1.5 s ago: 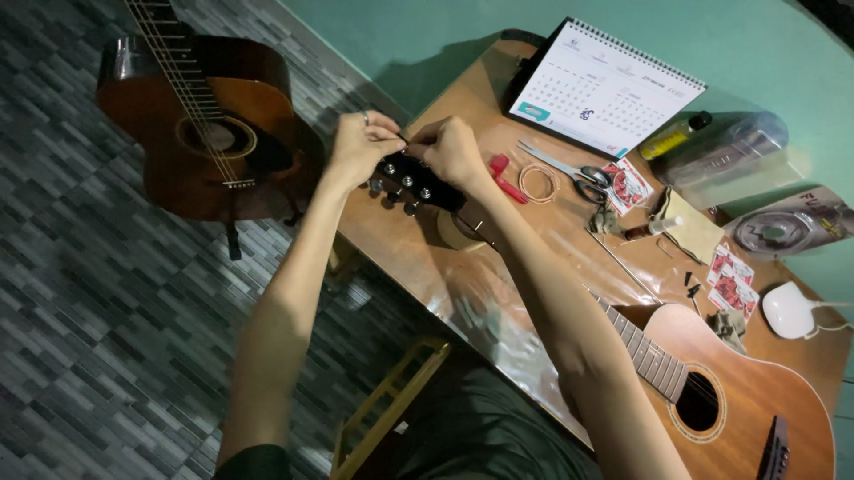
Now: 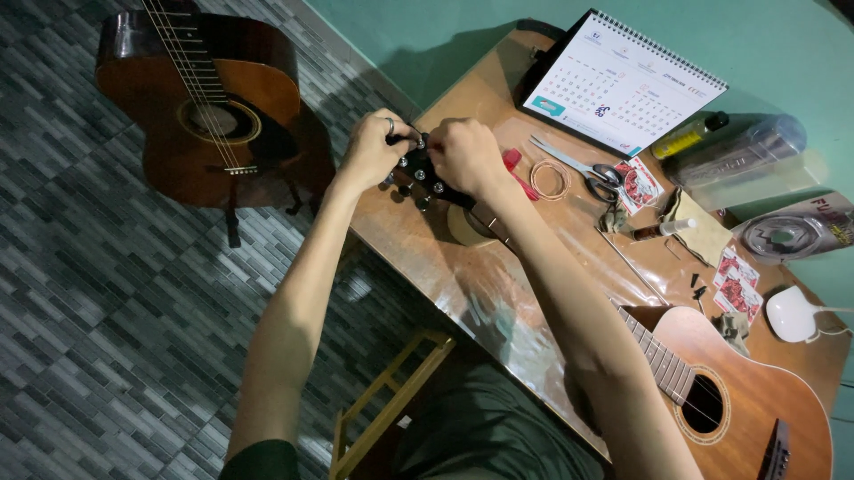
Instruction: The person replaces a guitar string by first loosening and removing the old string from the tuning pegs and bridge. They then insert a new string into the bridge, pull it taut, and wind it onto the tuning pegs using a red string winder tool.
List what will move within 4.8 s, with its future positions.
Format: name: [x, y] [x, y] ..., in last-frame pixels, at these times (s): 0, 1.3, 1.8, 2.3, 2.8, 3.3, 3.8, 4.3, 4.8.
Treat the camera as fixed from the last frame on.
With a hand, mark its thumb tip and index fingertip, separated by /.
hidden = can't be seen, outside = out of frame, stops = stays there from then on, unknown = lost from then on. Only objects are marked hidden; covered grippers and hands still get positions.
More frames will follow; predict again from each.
thin metal guitar string: [423, 139] [428, 140] [424, 147] [427, 148] [439, 153] [437, 148] [443, 157] [467, 178] [466, 177]
left hand: [415, 146]/[417, 137] [413, 145]/[413, 142] [417, 146]/[415, 142] [416, 144]/[414, 141] [415, 143]/[415, 140] [413, 142]/[420, 133] [416, 137]/[413, 133] [415, 126]/[412, 127] [415, 127]/[413, 126]
right hand: [434, 151]/[429, 149] [436, 150]/[432, 145] [433, 162]/[421, 159] [434, 169]/[425, 166] [456, 181]/[450, 171] [450, 175]/[453, 178] [467, 199]/[464, 183] [516, 227]/[509, 215] [507, 217]/[498, 208]

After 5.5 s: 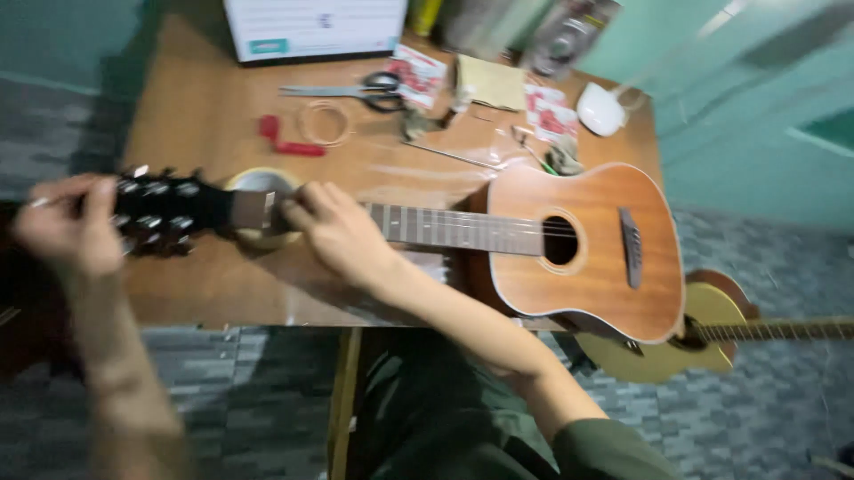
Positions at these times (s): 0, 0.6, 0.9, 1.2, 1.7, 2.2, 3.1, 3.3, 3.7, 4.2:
red string winder: [286, 140] [286, 140] [286, 140] [286, 140] [286, 140] [207, 142] [159, 144] [154, 160] [151, 173] [173, 158]
thin metal guitar string: [220, 193] [236, 206] [177, 188] [167, 192] [225, 196] [222, 202] [208, 201] stops
left hand: [104, 181]/[95, 185] [143, 197]/[135, 199] [149, 190]/[141, 195] stops
right hand: [293, 247]/[282, 209] [289, 207]/[281, 194] [186, 178]/[178, 172] [179, 196]/[186, 189] [254, 112]/[251, 104] [235, 129]/[220, 122] [162, 133]/[172, 139] [157, 141]/[164, 148] [133, 161]/[137, 150] [166, 140]/[191, 149]

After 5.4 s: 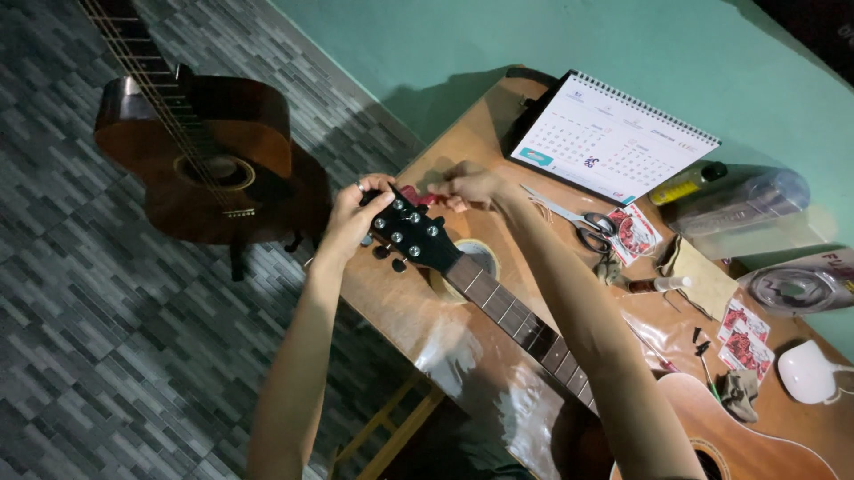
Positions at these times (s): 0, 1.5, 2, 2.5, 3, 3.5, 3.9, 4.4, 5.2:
left hand: [393, 197]/[389, 196] [394, 196]/[392, 196] [398, 196]/[395, 193] [403, 196]/[401, 193] [393, 194]/[391, 192] [397, 196]/[395, 193] [405, 198]/[401, 195] [410, 205]/[402, 200] [386, 217]/[407, 197]
right hand: [421, 192]/[432, 194] [425, 178]/[425, 188] [431, 170]/[434, 179] [428, 178]/[436, 186] [414, 170]/[419, 177] [428, 176]/[432, 184] [424, 160]/[429, 176] [430, 170]/[432, 180] [430, 168]/[433, 180]

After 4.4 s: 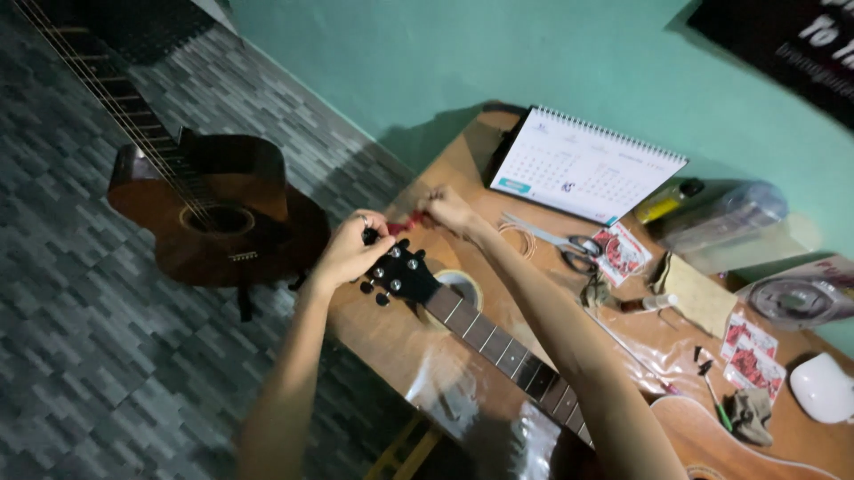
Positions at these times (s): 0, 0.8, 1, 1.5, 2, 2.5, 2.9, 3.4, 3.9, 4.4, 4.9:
left hand: [392, 239]/[385, 235] [367, 252]/[387, 232] [373, 254]/[383, 236] [387, 240]/[383, 244] [375, 246]/[382, 243] [378, 247]/[383, 240] [372, 246]/[377, 230] [375, 247]/[379, 234] stops
right hand: [414, 204]/[416, 213] [414, 202]/[418, 213] [415, 204]/[419, 215] [412, 209]/[417, 219] [401, 225]/[414, 222] [402, 211]/[408, 213] [407, 212]/[413, 214] [391, 202]/[397, 207] [406, 209]/[411, 211] [388, 203]/[394, 207] [409, 215]/[410, 216]

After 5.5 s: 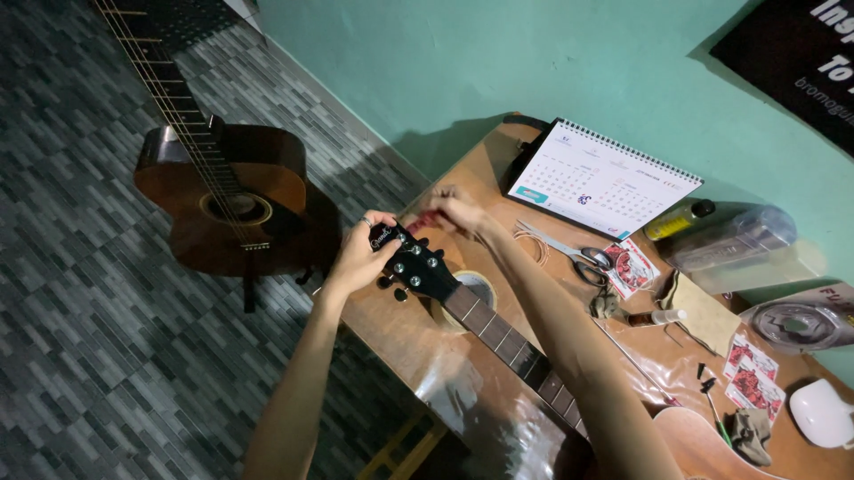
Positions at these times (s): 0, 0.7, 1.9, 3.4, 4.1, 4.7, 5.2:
red string winder: [422, 221] [418, 222] [477, 226] [450, 241] [451, 238] [446, 246] [443, 240]
left hand: [397, 245]/[392, 225] [402, 255]/[396, 224] [414, 247]/[395, 215] [388, 258]/[362, 238] stops
right hand: [419, 204]/[427, 209] [413, 208]/[422, 210] [477, 241]/[494, 239] [454, 235]/[456, 238] [445, 234]/[454, 243] [453, 237]/[452, 237] [446, 232]/[439, 225]

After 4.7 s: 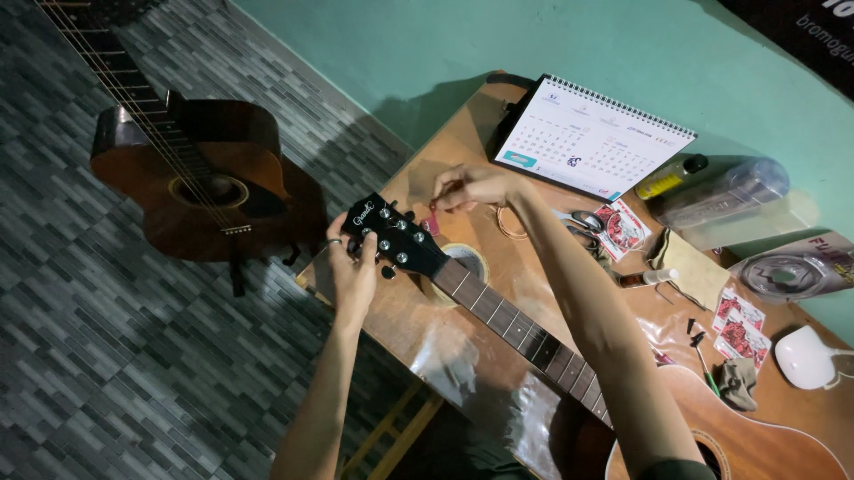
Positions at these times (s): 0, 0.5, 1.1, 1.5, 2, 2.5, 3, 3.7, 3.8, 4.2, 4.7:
left hand: [372, 236]/[343, 216] [370, 237]/[342, 216] [369, 237]/[343, 217] [371, 237]/[343, 217] [438, 276]/[428, 235] [436, 277]/[429, 240] [436, 278]/[431, 245] [438, 281]/[431, 251] [438, 282]/[431, 251] [438, 279]/[435, 254] [436, 279]/[426, 235]
right hand: [438, 209]/[437, 209] [430, 205]/[422, 197] [442, 217]/[436, 213] [438, 209]/[434, 209] [433, 200]/[434, 202] [427, 193]/[433, 198] [425, 195]/[428, 195] [421, 206]/[426, 204] [425, 198]/[429, 196] [419, 196]/[426, 195] [438, 206]/[445, 205]

